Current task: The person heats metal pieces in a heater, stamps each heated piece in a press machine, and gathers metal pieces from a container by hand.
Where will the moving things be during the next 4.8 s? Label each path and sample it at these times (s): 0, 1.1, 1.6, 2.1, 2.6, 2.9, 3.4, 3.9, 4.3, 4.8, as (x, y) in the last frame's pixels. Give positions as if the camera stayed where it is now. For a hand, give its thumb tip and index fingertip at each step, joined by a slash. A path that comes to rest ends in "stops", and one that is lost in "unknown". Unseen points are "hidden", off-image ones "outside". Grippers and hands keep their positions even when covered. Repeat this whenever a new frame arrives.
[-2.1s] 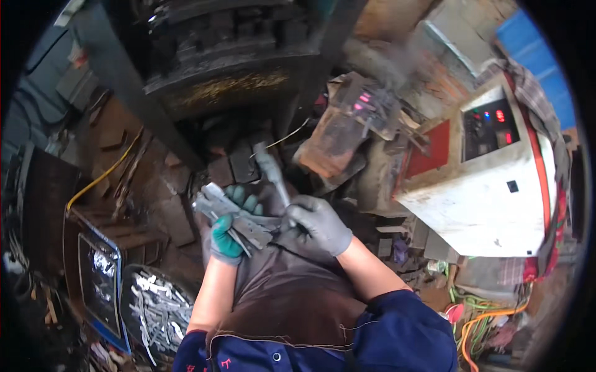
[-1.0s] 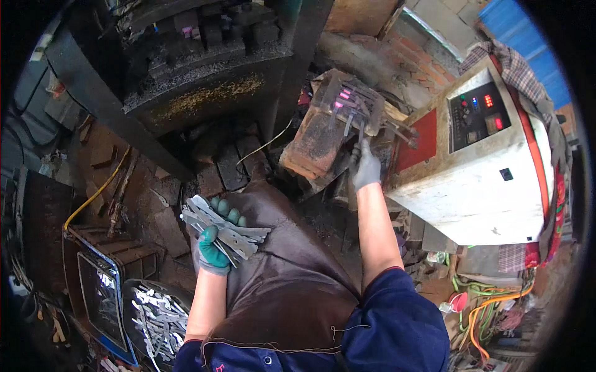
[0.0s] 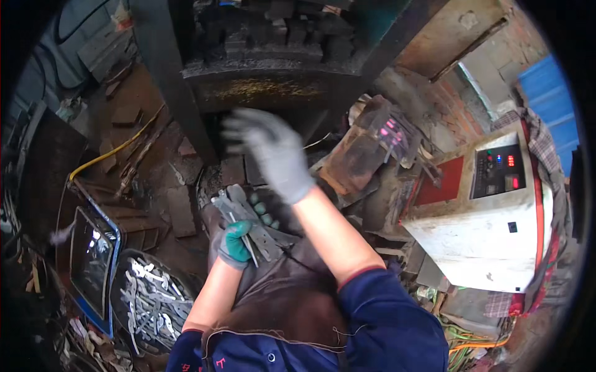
bundle of flat metal blanks: (248, 224) (252, 224) (253, 222) (260, 214) (261, 219) (261, 218) (264, 217) (267, 209) (257, 220) (254, 223)
flat metal blank: (380, 138) (380, 138) (380, 138) (380, 138) (380, 138) (380, 138) (380, 138) (78, 178) hidden hidden
flat metal blank: (390, 149) (390, 149) (390, 149) (390, 149) (390, 149) (390, 149) (390, 149) (394, 151) (396, 153) (326, 61)
flat metal blank: hidden hidden hidden (289, 224) (366, 168) (380, 155) (394, 147) stops
left hand: (248, 224)/(255, 201) (250, 224)/(257, 194) (247, 221)/(259, 186) (257, 212)/(265, 186) (259, 219)/(267, 192) (261, 219)/(268, 192) (260, 217)/(268, 191) (274, 214)/(287, 205) (257, 222)/(264, 191) (257, 222)/(264, 195)
right hand: (256, 133)/(248, 116) (310, 44)/(293, 62) (293, 231)/(298, 227) (294, 229)/(301, 227) (356, 192)/(346, 191) (372, 167)/(368, 162) (323, 63)/(307, 74) (183, 145)/(185, 93) (390, 159)/(381, 154) (339, 87)/(328, 98)

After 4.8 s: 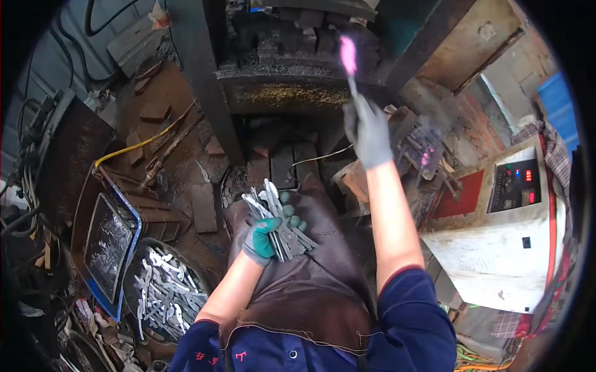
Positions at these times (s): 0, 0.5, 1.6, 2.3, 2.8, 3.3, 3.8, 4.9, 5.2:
bundle of flat metal blanks: (277, 222) (278, 219) (280, 219) (276, 223) (277, 219) (275, 220) (278, 222) (272, 208) (278, 222)
flat metal blank: (351, 73) (309, 35) hidden (295, 32) (85, 241) hidden hidden hidden hidden
flat metal blank: (422, 167) (422, 167) (422, 167) (422, 167) (422, 167) (414, 174) (318, 37) hidden hidden
left hand: (279, 221)/(288, 196) (279, 219)/(288, 193) (277, 220)/(287, 194) (277, 223)/(290, 200) (275, 219)/(292, 204) (277, 223)/(288, 199) (277, 224)/(287, 197) (289, 211)/(290, 196) (274, 229)/(283, 220)
right hand: (363, 97)/(352, 107) (346, 56)/(326, 70) (405, 183)/(400, 176) (310, 43)/(297, 52) (338, 141)/(324, 145) (412, 183)/(404, 180) (321, 41)/(310, 54) (262, 209)/(264, 203) (320, 237)/(319, 230)

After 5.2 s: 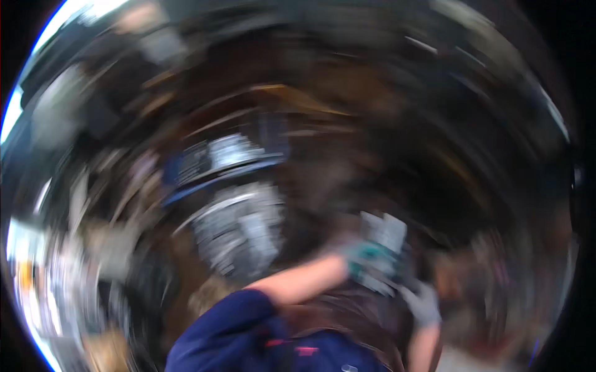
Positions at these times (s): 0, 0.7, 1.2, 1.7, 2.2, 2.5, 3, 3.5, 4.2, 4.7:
bundle of flat metal blanks: (382, 251) (395, 257) (394, 255) (401, 254) (393, 256) (388, 254) stops
flat metal blank: hidden (502, 144) (502, 144) (371, 109) hidden hidden hidden hidden hidden hidden
flat metal blank: (492, 274) (492, 274) (492, 274) (491, 276) (490, 278) (496, 257) (501, 140) hidden hidden (493, 135)
flat metal blank: hidden hidden hidden hidden hidden hidden hidden hidden (480, 283) (488, 271)
left hand: (375, 254)/(385, 253) (398, 254)/(411, 245) (397, 255)/(410, 247) (407, 261)/(415, 263) (393, 256)/(408, 246) (392, 256)/(406, 246) (393, 254)/(407, 244) (394, 253)/(409, 251) (392, 255)/(405, 247) (391, 254)/(404, 245)
right hand: (401, 285)/(401, 280) (472, 307)/(471, 301) (504, 203)/(491, 202) (429, 160)/(427, 144) (485, 281)/(483, 274) (486, 270)/(481, 260) (499, 145)/(487, 146) (421, 239)/(420, 245) (459, 302)/(460, 295) (480, 274)/(481, 267)

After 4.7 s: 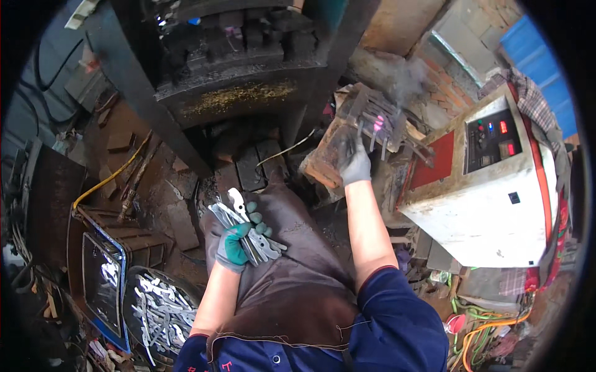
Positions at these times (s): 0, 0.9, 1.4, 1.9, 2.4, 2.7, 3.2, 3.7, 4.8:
flat metal blank: (232, 37) (67, 272) hidden hidden hidden hidden hidden hidden hidden
flat metal blank: (374, 135) (374, 135) (369, 148) (245, 35) hidden hidden hidden (237, 36) hidden
flat metal blank: hidden hidden hidden hidden hidden hidden (365, 148) (375, 141) hidden
left hand: (248, 227)/(253, 206) (248, 229)/(254, 210) (251, 226)/(258, 205) (253, 224)/(259, 201) (251, 220)/(260, 198) (259, 226)/(266, 215) (252, 225)/(258, 207) unknown
right hand: (358, 138)/(353, 132) (257, 134)/(248, 124) (368, 156)/(358, 150) (249, 40)/(243, 52) (273, 172)/(275, 182) (240, 212)/(253, 200) (374, 175)/(369, 171) (373, 154)/(368, 152) (264, 164)/(256, 165)

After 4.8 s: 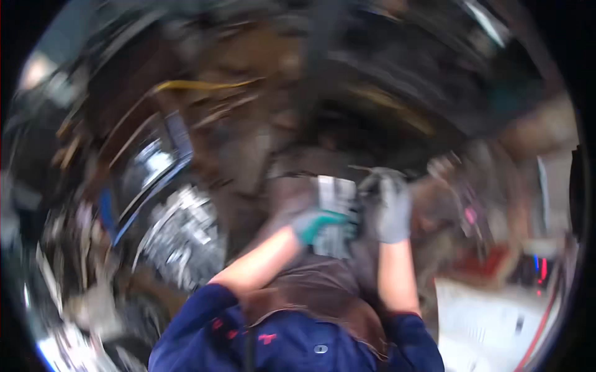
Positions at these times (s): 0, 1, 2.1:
left hand: (344, 217)/(354, 211) (341, 221)/(352, 208) (333, 211)/(343, 201)
right hand: (386, 176)/(377, 171) (432, 79)/(420, 89) (360, 233)/(363, 230)

